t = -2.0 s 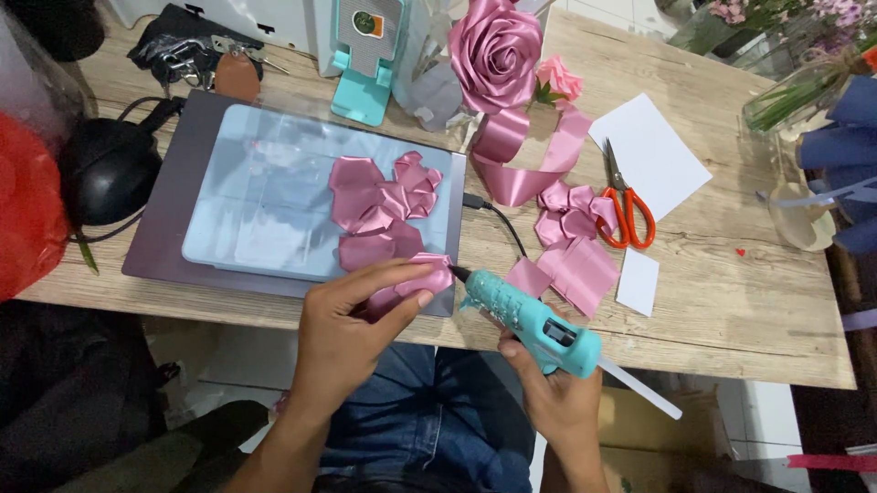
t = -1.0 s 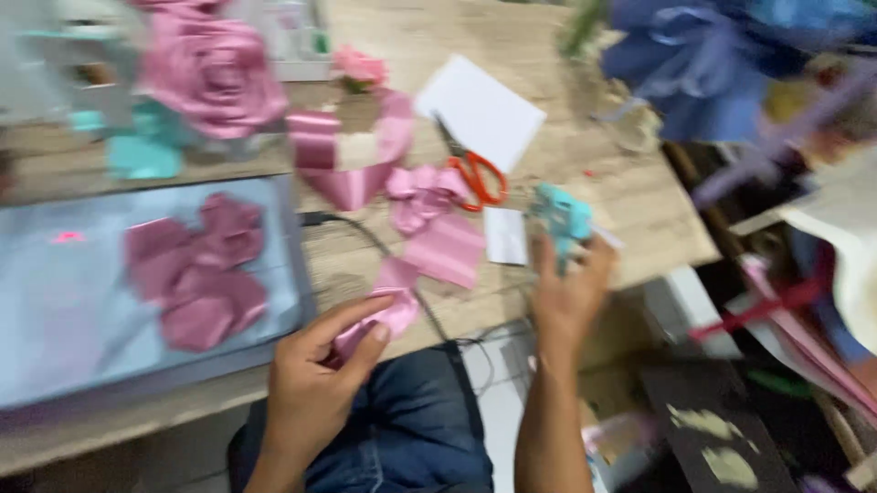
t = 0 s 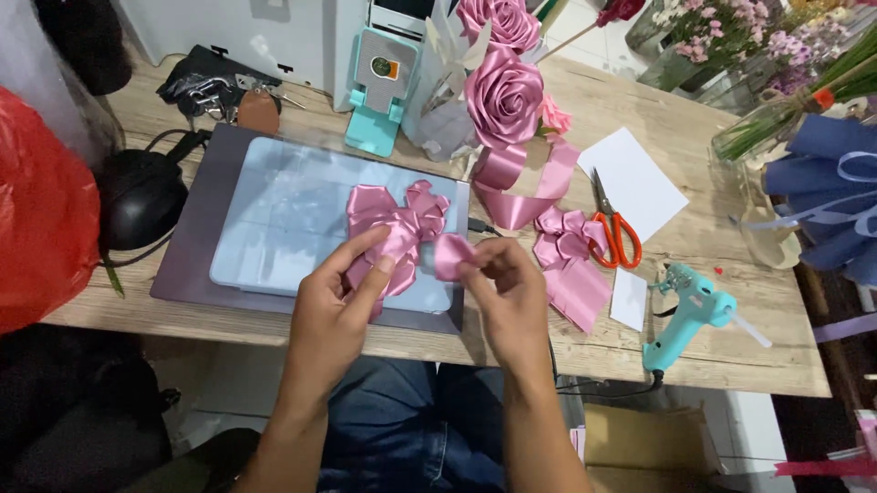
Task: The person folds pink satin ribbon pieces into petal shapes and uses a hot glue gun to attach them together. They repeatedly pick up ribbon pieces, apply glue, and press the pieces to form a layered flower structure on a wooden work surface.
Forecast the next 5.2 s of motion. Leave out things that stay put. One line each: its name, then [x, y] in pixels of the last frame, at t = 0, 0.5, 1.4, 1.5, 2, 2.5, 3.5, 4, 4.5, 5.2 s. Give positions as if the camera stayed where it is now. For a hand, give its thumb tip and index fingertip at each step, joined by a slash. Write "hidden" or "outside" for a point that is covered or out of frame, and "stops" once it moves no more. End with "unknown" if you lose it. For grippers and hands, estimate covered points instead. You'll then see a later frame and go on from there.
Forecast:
strip of pink satin petals: [384, 260] [431, 290] [433, 305] [432, 306] [444, 308] [465, 316] [586, 243] [588, 250] [569, 245] [566, 247]
pink satin petal: [454, 256] [492, 286] [477, 300] [480, 301] [484, 303] [499, 313] [609, 248] [616, 256] [597, 256] [596, 258]
pink satin petal: [406, 271] [406, 271] [406, 271] [406, 271] [406, 271] [406, 271] [406, 271] [406, 271] [427, 272] [466, 294]
flat cut piece of pink ribbon: [528, 307] [528, 307] [528, 307] [528, 307] [528, 307] [528, 307] [528, 307] [559, 317] [497, 288] [497, 288]
left hand: [393, 256]/[391, 222] [451, 294]/[456, 268] [455, 316]/[437, 267] [453, 316]/[435, 268] [460, 318]/[456, 292] [470, 321]/[474, 308] [499, 301]/[506, 288] [560, 326]/[566, 312] [418, 240]/[421, 231] [458, 295]/[460, 280]
right hand: [455, 269]/[469, 258] [506, 283]/[511, 258] [482, 298]/[487, 281] [477, 303]/[489, 276] [466, 312]/[484, 278] [475, 322]/[479, 315] [596, 248]/[602, 241] [590, 295]/[583, 275] [565, 282]/[569, 252] [681, 322]/[698, 320]

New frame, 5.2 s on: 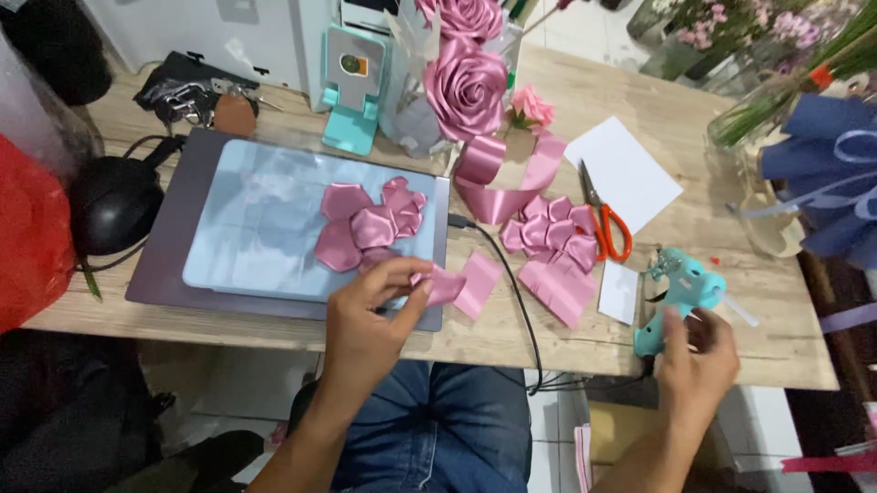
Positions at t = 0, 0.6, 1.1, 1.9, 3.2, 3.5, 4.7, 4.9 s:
teal hot glue gun: [681, 294] [684, 336] [547, 345] [510, 353] [684, 304] stops
pink satin petal: [436, 285] [372, 285] [398, 299] [409, 311] [428, 306] [331, 275] [379, 264] [381, 259]
pink satin petal: [380, 260] [380, 260] [380, 260] [380, 260] [380, 260] [380, 260] [457, 267] [466, 281]
left hand: [427, 286]/[428, 271] [379, 290]/[357, 240] [402, 302]/[393, 297] [411, 322]/[414, 292] [432, 313]/[437, 297] [319, 277]/[324, 262] [377, 266]/[382, 247] [375, 260]/[385, 246]
right hand: [671, 313]/[690, 310] [640, 337]/[637, 333] [516, 364]/[519, 339] [478, 361]/[489, 358] [644, 334]/[652, 332] [412, 290]/[419, 275] [463, 268]/[453, 260] [472, 274]/[474, 251]

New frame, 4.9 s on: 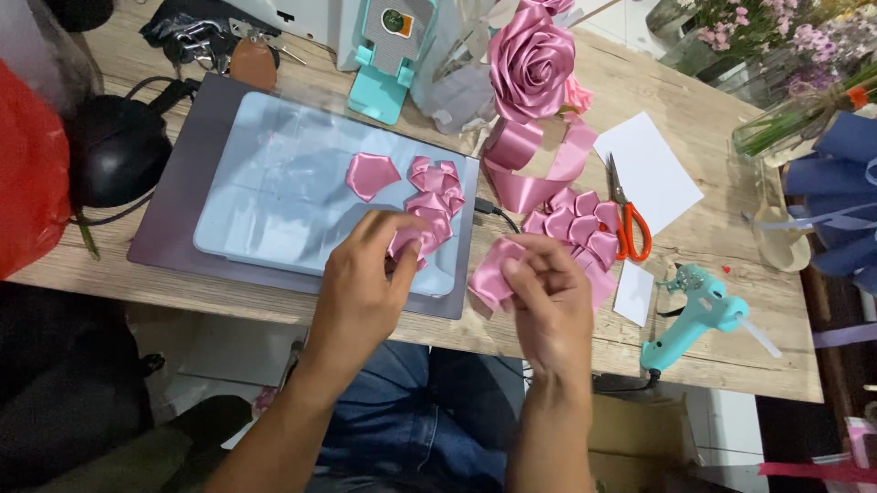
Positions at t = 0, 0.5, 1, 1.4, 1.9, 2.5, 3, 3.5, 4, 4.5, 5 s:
teal hot glue gun: [699, 310] [699, 310] [699, 310] [699, 310] [699, 310] [699, 310] [699, 310] [701, 307] [615, 348] [579, 332] [672, 318]
pink satin petal: [411, 241] [413, 236] [440, 261] [445, 291] [438, 289] [434, 289] [434, 296] [492, 308] [476, 284] [460, 286] [472, 287]
pink satin petal: [496, 271] [723, 395] [496, 282] [485, 292] [482, 287] [475, 292] [468, 302] [520, 303] [500, 273] stops
left hand: [411, 243]/[423, 228] [412, 235]/[424, 229] [441, 269]/[461, 243] [451, 301]/[479, 272] [461, 305]/[469, 271] [456, 295]/[459, 257] [460, 311]/[438, 266] [518, 318]/[523, 311] [506, 291]/[517, 265] [491, 293]/[502, 269] [504, 296]/[507, 274]
right hand: [509, 266]/[512, 241] [733, 365]/[749, 374] [497, 284]/[518, 241] [485, 296]/[515, 267] [473, 294]/[507, 265] [469, 299]/[501, 268] [503, 296]/[522, 292] [663, 302]/[679, 314] [587, 358]/[607, 329] [551, 340]/[558, 340] [658, 319]/[628, 328]

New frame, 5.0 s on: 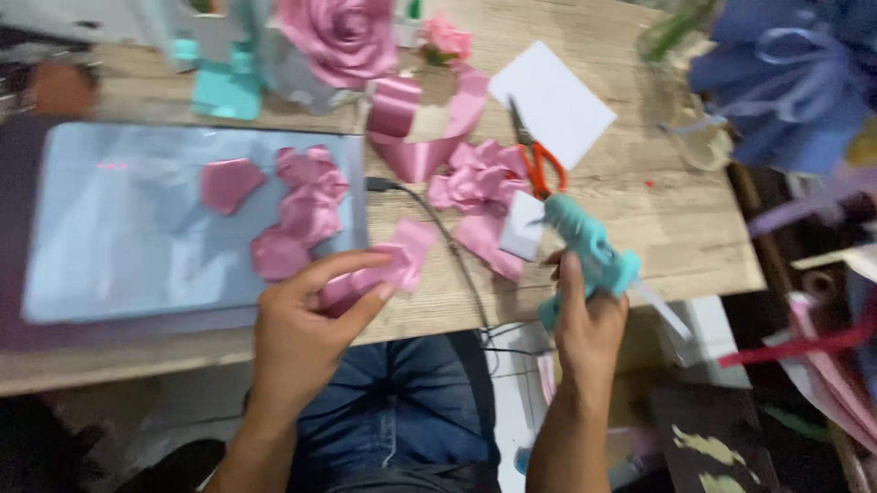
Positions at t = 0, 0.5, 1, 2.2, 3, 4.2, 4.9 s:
teal hot glue gun: [586, 255] [612, 231] [612, 231] [612, 231] [612, 231] [612, 231] [531, 300]
pink satin petal: [351, 285] [242, 287] [130, 310] [248, 316] [249, 317] [355, 265] [376, 283]
pink satin petal: [393, 264] [284, 256] [171, 261] [282, 286] [288, 292] [383, 248] [401, 269]
pink satin petal: [310, 216] [310, 216] [304, 207] [366, 256] [356, 270] [397, 239] [418, 258]
left hand: [389, 285]/[387, 260] [282, 271]/[276, 253] [187, 279]/[168, 255] [310, 296]/[295, 264] [316, 293]/[272, 246] [397, 266]/[390, 254] [421, 278]/[418, 256]
right hand: [574, 259]/[551, 274] [567, 254]/[575, 281] [275, 265]/[239, 239] [361, 265]/[371, 254] [324, 293]/[337, 270] [610, 253]/[635, 266] [496, 318]/[500, 298]

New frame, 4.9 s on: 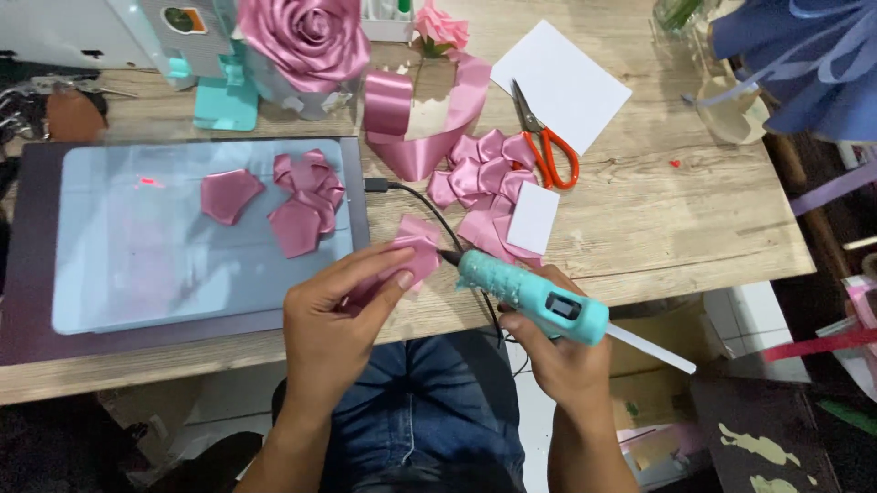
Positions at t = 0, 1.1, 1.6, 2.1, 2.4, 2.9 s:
teal hot glue gun: [534, 296] [638, 216] [632, 226] stops
pink satin petal: [367, 285] [419, 294] [274, 302] [174, 309] [227, 319] [268, 339]
pink satin petal: [392, 270] [436, 279] [288, 277] [192, 285] [250, 302] [295, 318]
pink satin petal: [417, 256] [458, 264] [306, 254] [211, 262] [277, 288] [315, 300]
pink satin petal: [296, 226] [296, 226] [296, 226] [298, 233] [362, 267] [349, 288]
left hand: [414, 278]/[408, 256] [448, 290]/[452, 262] [304, 281]/[299, 256] [221, 286]/[208, 270] [290, 305]/[270, 281] [324, 320]/[320, 297]
right hand: [498, 316]/[502, 295] [618, 220]/[618, 228] [466, 250]/[472, 248] [300, 250]/[311, 229] [366, 276]/[357, 242] [355, 296]/[353, 257]

